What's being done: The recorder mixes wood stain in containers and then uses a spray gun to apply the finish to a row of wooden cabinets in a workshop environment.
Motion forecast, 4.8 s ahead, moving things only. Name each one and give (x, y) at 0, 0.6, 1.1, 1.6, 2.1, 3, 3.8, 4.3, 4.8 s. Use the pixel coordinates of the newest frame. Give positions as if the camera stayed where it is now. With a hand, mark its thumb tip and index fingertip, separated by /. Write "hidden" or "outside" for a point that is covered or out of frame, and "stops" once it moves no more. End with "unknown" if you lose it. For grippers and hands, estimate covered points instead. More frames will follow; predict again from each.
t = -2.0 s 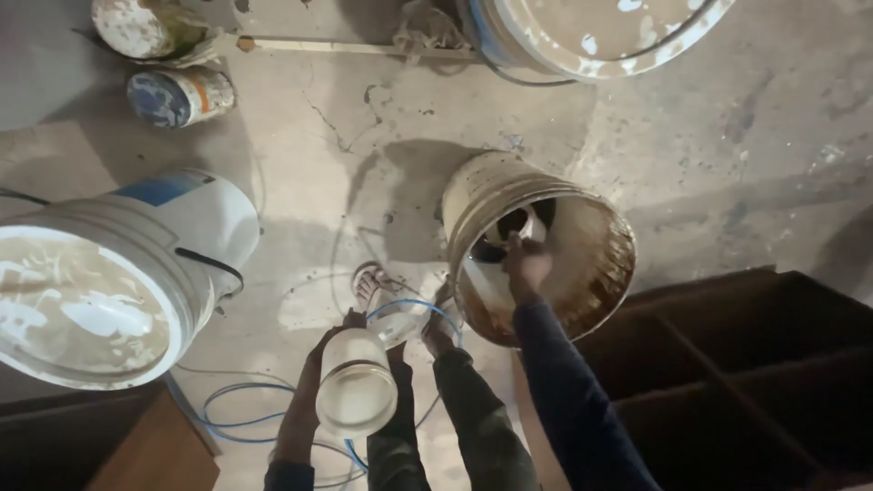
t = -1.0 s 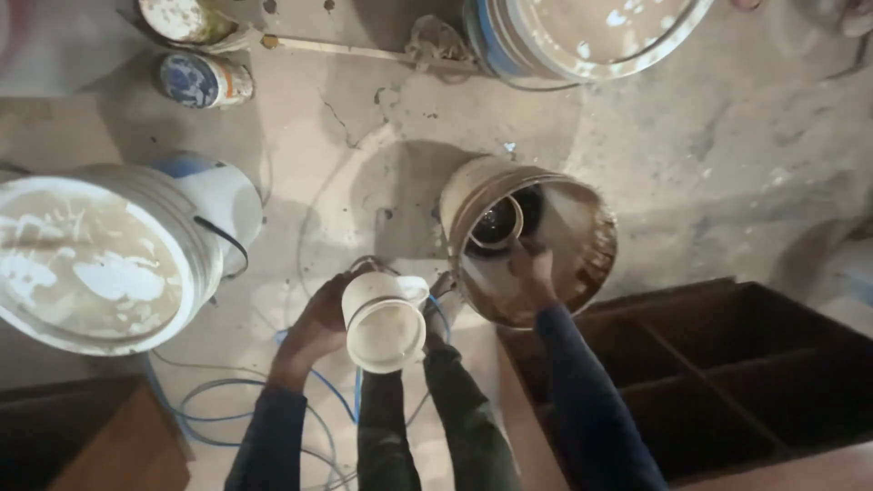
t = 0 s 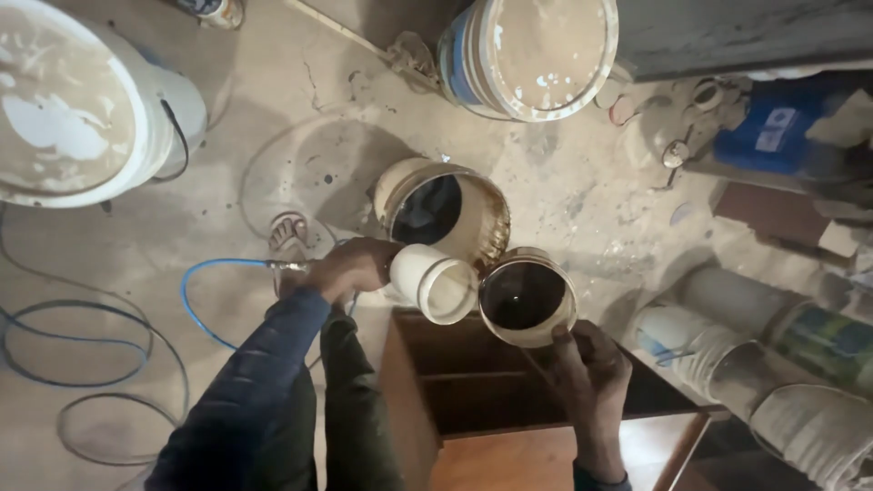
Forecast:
spray gun with white cup: (428, 281) (434, 282) (440, 279) (443, 274) (444, 276) (377, 345) (329, 393) (237, 443) outside
small stained white tub: (527, 297) (544, 302) (558, 305) (543, 297) (536, 306) (472, 252) (402, 359) hidden hidden
white spray cup lid: hidden (401, 296) (405, 294) (410, 290) (409, 290) hidden (347, 457) outside outside
blue air hose: (96, 341) (83, 356) (86, 352) (72, 349) (77, 326) (104, 433) outside outside outside
left hand: (400, 274)/(409, 258) (400, 271)/(415, 261) (407, 269)/(418, 259) (413, 263)/(425, 248) (406, 260)/(420, 249) (357, 342)/(365, 306) (315, 421)/(316, 376) (222, 485)/(220, 433) outside
right hand: (558, 332)/(557, 329) (564, 341)/(575, 340) (565, 346)/(581, 355) (522, 341)/(545, 352) (516, 351)/(533, 363) (475, 248)/(469, 266) (380, 366)/(316, 388) outside outside

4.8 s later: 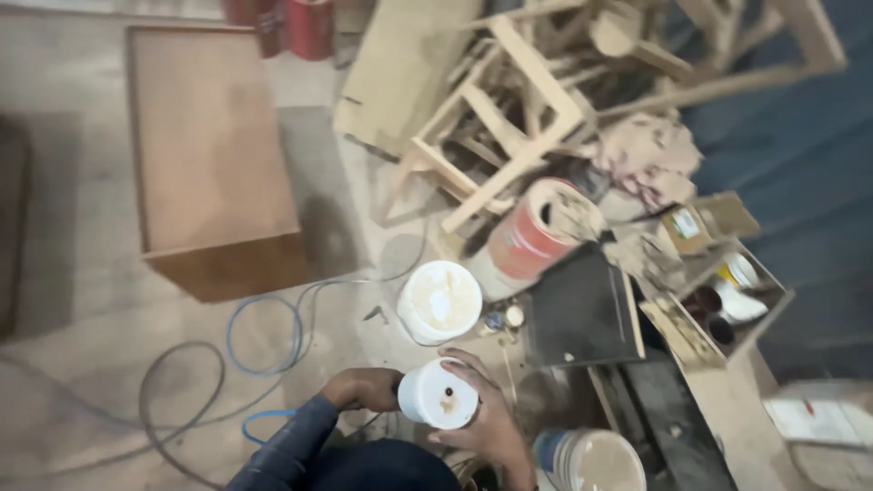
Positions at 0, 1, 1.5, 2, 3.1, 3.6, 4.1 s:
spray gun with white cup: (423, 394) (284, 332) (253, 350) (226, 346) (9, 294) outside outside
white spray cup lid: (446, 393) (259, 322) (192, 350) (146, 344) outside outside hidden
blue air hose: (263, 337) (197, 346) (182, 338) (153, 329) (147, 287) outside outside
left hand: (410, 409)/(415, 396) (282, 352)/(288, 342) (262, 360)/(268, 344) (231, 369)/(230, 344) (80, 305)/(72, 296) outside outside
right hand: (426, 441)/(441, 365) (274, 348)/(245, 304) (187, 374)/(155, 345) (137, 369)/(101, 336) (177, 363)/(168, 323) unknown

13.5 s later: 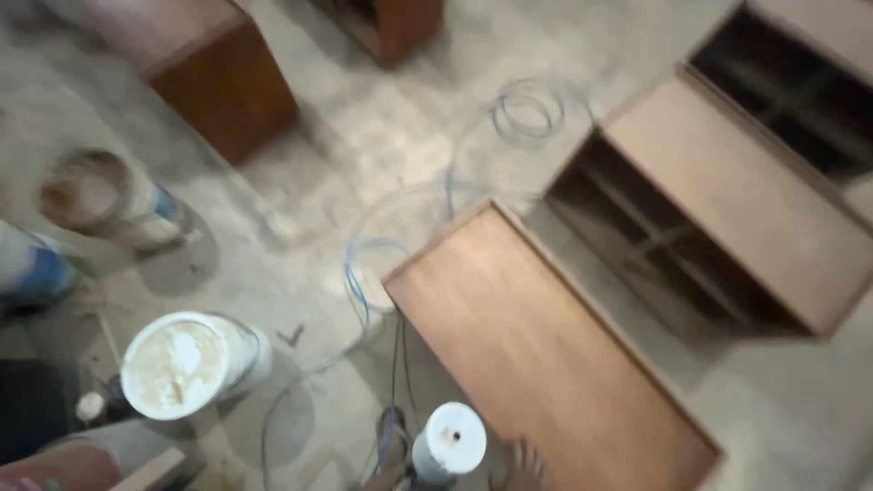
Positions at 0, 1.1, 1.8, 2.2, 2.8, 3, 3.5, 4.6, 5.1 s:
spray gun with white cup: (436, 457) (433, 414) (465, 362) (532, 456) outside (544, 484) (523, 442) (463, 336) (548, 463)
white spray cup lid: (456, 436) (453, 414) (470, 341) (548, 446) outside outside (547, 449) (455, 318) (555, 440)
blue air hose: (375, 273) (405, 280) (409, 302) (421, 308) (422, 311) (407, 305) (413, 315) (420, 322) (420, 311)
wooden cabinet with shelves: (546, 361) (552, 360) (551, 365) (557, 378) (569, 391) (565, 394) (574, 403) (579, 402) (572, 400)
left hand: outside/(395, 467) (406, 427)/(415, 402) (465, 383)/(463, 375) (521, 470)/(523, 458) outside/(544, 490) (509, 490)/(523, 470) (495, 461)/(504, 437) (472, 359)/(467, 348) (531, 483)/(526, 461)
right hand: (491, 473)/(514, 436) (554, 439)/(571, 399) (569, 418)/(593, 393) (568, 420)/(604, 396) (576, 409)/(616, 384) (579, 406)/(621, 383) (583, 409)/(618, 385) (590, 413)/(619, 393) (608, 402)/(625, 391)

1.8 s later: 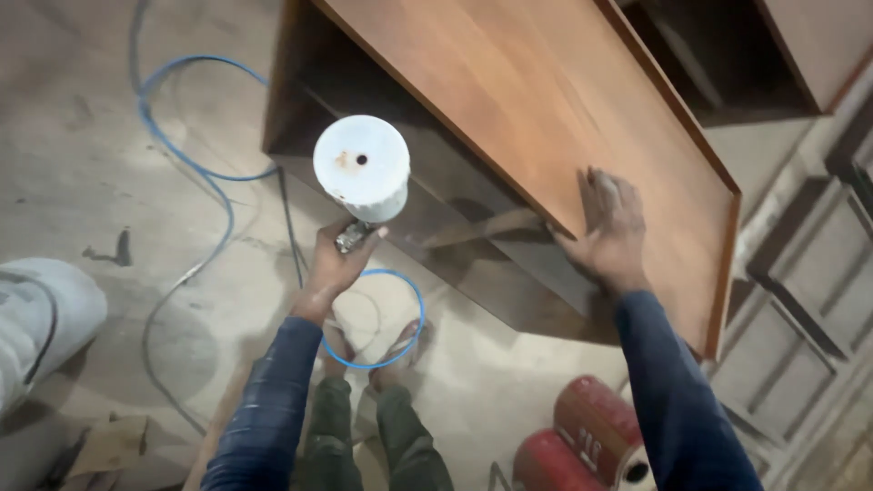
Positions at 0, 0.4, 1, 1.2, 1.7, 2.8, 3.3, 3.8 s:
spray gun with white cup: (366, 198) (507, 291) (544, 317) (518, 308) (483, 272) (347, 155) (525, 289) (413, 296)
white spray cup lid: (362, 160) (524, 271) (572, 314) (551, 312) (514, 269) (318, 125) (527, 257) (418, 275)
blue air hose: (205, 120) (238, 125) (256, 135) (231, 137) (248, 152) (249, 155) (250, 137) (246, 154)
wooden cabinet with shelves: (511, 150) (527, 168) (548, 182) (544, 188) (559, 198) (567, 193) (556, 195) (544, 203)
left hand: (378, 231)/(371, 219) (497, 316)/(494, 298) (519, 338)/(524, 318) (480, 331)/(491, 303) (455, 307)/(457, 276) (376, 189)/(363, 174) (511, 321)/(495, 295) (421, 327)/(417, 314)
right hand: (555, 224)/(590, 170) (556, 227)/(613, 168) (566, 206)/(635, 138) (571, 199)/(646, 132) (577, 202)/(640, 138) (587, 204)/(642, 153) (624, 175)/(650, 146) (623, 173)/(649, 148)

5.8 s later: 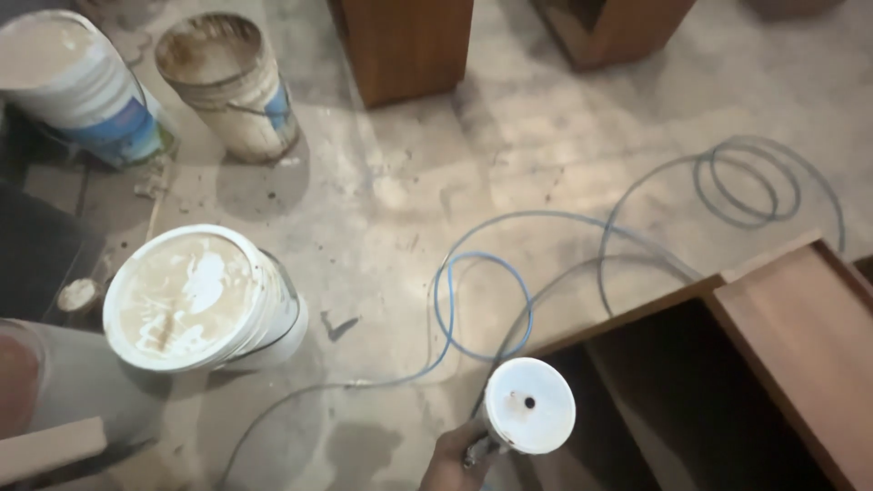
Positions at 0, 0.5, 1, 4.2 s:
spray gun with white cup: (507, 420) (495, 402) (483, 385) outside
white spray cup lid: (529, 404) (499, 363) (468, 345) outside
blue air hose: (482, 307) (455, 362) outside outside
left hand: (497, 451)/(497, 426) (507, 443)/(504, 418) (505, 439)/(504, 422) outside

